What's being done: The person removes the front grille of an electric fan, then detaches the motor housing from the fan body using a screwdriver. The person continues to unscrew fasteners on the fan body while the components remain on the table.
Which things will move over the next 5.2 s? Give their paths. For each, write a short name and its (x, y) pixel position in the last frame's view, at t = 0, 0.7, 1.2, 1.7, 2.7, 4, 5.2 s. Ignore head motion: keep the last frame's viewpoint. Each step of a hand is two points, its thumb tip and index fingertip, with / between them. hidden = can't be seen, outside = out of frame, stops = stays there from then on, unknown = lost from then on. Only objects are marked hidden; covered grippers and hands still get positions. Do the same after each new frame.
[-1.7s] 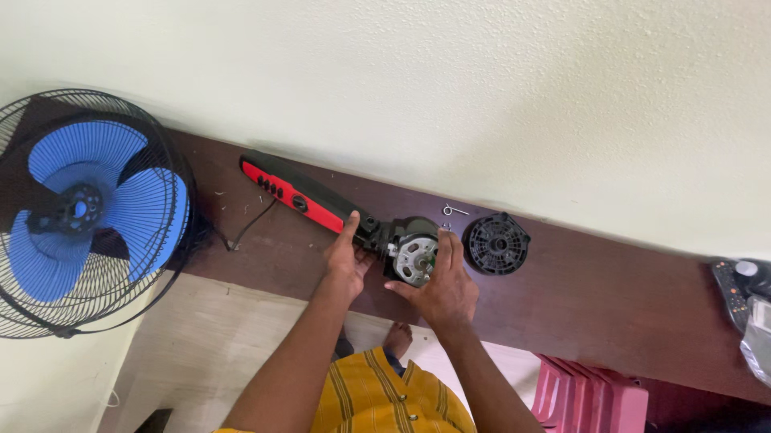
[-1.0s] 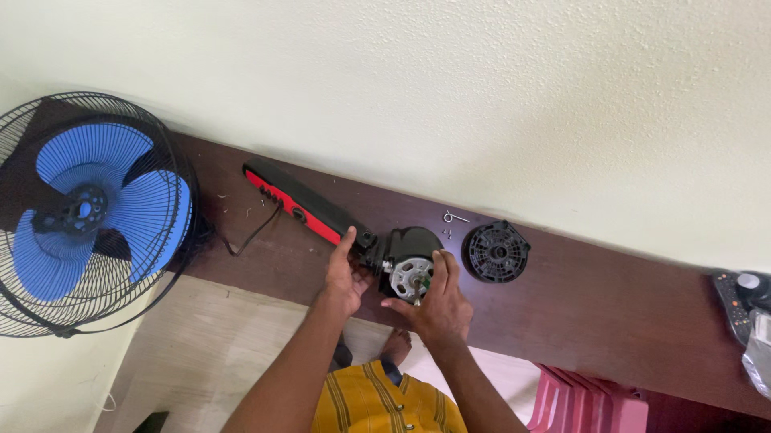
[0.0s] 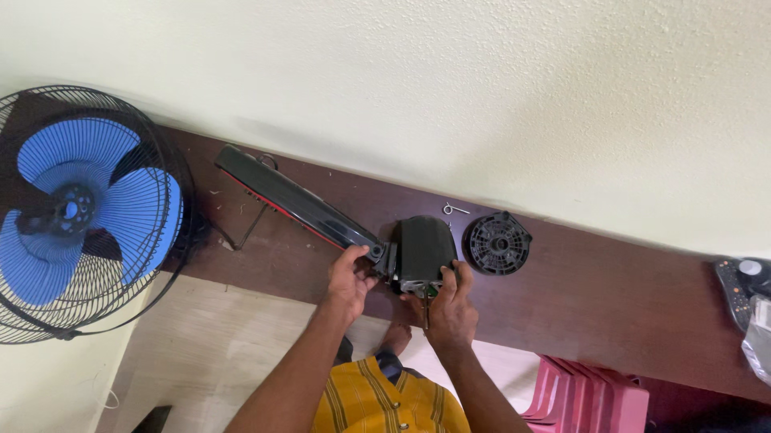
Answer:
green-handled screwdriver: (431, 292) (431, 281) hidden hidden hidden hidden (385, 269)
left hand: (364, 249)/(367, 246) (372, 222)/(371, 229) (371, 221)/(372, 226) (374, 221)/(374, 226) (362, 225)/(367, 231) (370, 236)/(381, 243) (371, 229)/(375, 237)
right hand: (404, 297)/(448, 268) (415, 276)/(450, 249) (421, 267)/(452, 244) (423, 266)/(455, 243) (407, 295)/(452, 270) (378, 290)/(392, 245) (378, 286)/(396, 244)

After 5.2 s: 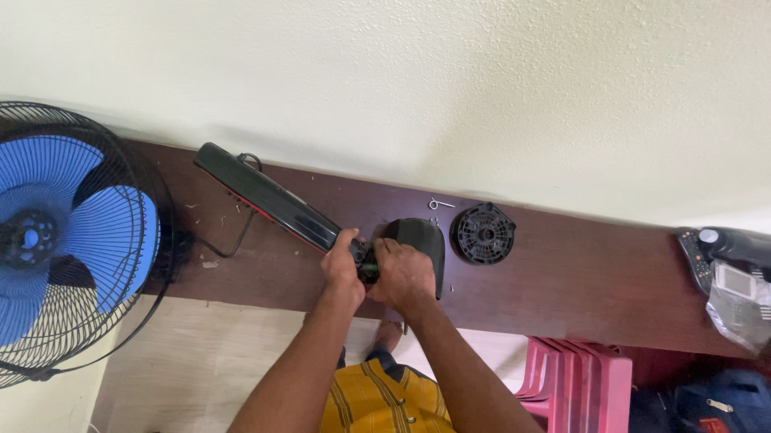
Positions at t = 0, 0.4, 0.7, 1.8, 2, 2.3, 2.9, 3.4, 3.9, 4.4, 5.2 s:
black and red fan body with motor: (320, 231) (324, 227) (324, 229) (310, 241) (312, 241) (320, 236) (312, 241) (310, 250) (310, 243) (312, 245) (315, 237)
left hand: (355, 230)/(359, 239) (358, 231)/(358, 236) (358, 232)/(356, 237) (344, 233)/(349, 240) (348, 236)/(351, 245) (353, 237)/(354, 243) (350, 238)/(347, 241) (344, 240)/(345, 242) (348, 237)/(349, 235) (350, 238)/(344, 239) (332, 226)/(346, 232)
right hand: (367, 288)/(381, 243) (363, 284)/(378, 242) (365, 285)/(380, 244) (365, 284)/(377, 244) (367, 285)/(381, 242) (369, 288)/(379, 242) (370, 281)/(383, 240) (367, 276)/(388, 233) stops

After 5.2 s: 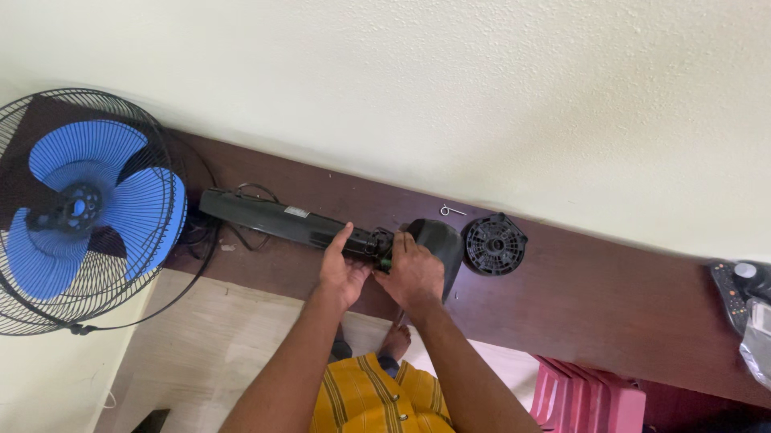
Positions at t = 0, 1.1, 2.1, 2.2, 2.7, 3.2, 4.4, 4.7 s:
black and red fan body with motor: (330, 235) (342, 236) (348, 231) (351, 228) (355, 225) (348, 231) (357, 233) (358, 232)
left hand: (347, 225)/(360, 232) (379, 231)/(373, 243) (389, 242)/(386, 241) (389, 233)/(387, 236) (379, 216)/(390, 223) (365, 226)/(375, 233) (378, 222)/(383, 232) (391, 231)/(389, 235)
right hand: (378, 276)/(402, 234) (465, 255)/(460, 264) (473, 256)/(466, 254) (478, 249)/(472, 250) (491, 237)/(483, 232) (472, 228)/(479, 241) (493, 236)/(466, 234) (494, 247)/(453, 256)

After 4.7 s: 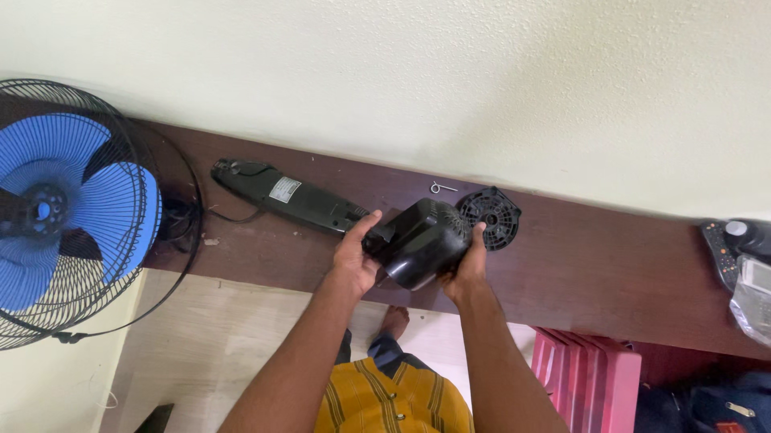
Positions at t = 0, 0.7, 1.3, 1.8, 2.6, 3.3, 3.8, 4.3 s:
black and red fan body with motor: (345, 218) (338, 216) (336, 215) (324, 212) (324, 206) stops
green-handled screwdriver: hidden hidden (455, 239) (443, 257) (455, 234) (452, 229) stops
left hand: (377, 215)/(377, 219) (373, 226)/(371, 225) (377, 220)/(378, 225) (383, 225)/(342, 223) stops
right hand: (486, 224)/(444, 236) (434, 242)/(437, 238) (426, 230)/(434, 225) (453, 223)/(430, 243) (435, 228)/(434, 232) (431, 229)/(431, 227) (433, 222)/(430, 231) (435, 222)/(432, 232)

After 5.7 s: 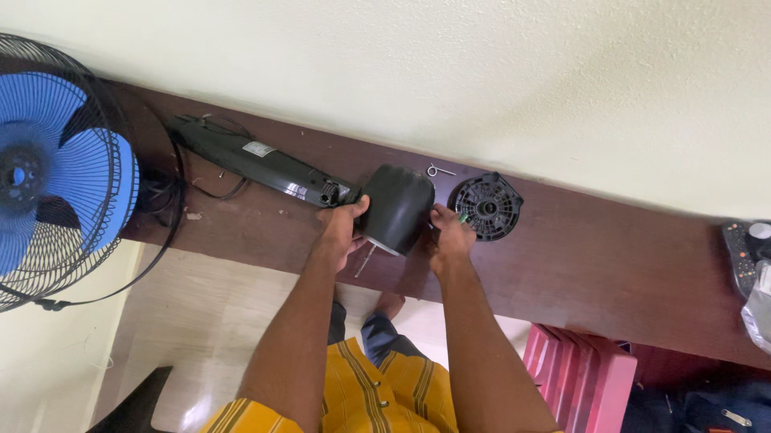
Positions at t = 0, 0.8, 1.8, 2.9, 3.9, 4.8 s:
green-handled screwdriver: (461, 219) (455, 209) (458, 202) (456, 201) hidden hidden
left hand: (366, 199)/(345, 208) (366, 193)/(344, 201) (366, 189)/(348, 198) (367, 188)/(351, 195) (369, 194)/(358, 196) (353, 180)/(355, 192)
right hand: (436, 212)/(435, 209) (438, 199)/(432, 209) (437, 197)/(434, 201) (435, 199)/(433, 189) (442, 183)/(430, 194) (439, 208)/(434, 226)

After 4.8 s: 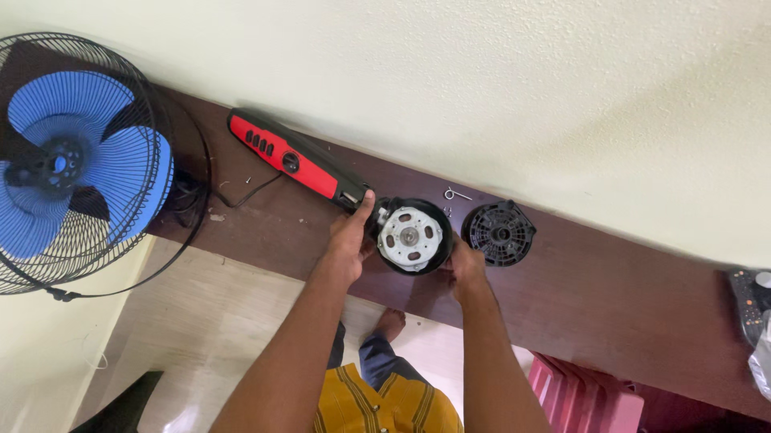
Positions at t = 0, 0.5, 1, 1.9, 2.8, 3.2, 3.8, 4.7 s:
black and red fan body with motor: (341, 191) (346, 192) (350, 189) (368, 197) (360, 191) (362, 193) (352, 198) (354, 206)
green-handled screwdriver: hidden hidden (473, 229) (497, 238) (500, 211) (488, 206) (471, 213) (468, 227)
left hand: (371, 195)/(371, 208) (383, 199)/(388, 203) (369, 190)/(374, 194) (364, 184)/(371, 190) (372, 180)/(373, 187) (367, 180)/(372, 190) (356, 183)/(359, 203) (358, 196)/(350, 202)
right hand: (451, 231)/(444, 248) (457, 209)/(448, 230) (457, 217)/(450, 225) (483, 224)/(477, 232) (477, 197)/(477, 204) (475, 196)/(491, 206) (462, 207)/(471, 220) (460, 223)/(461, 235)

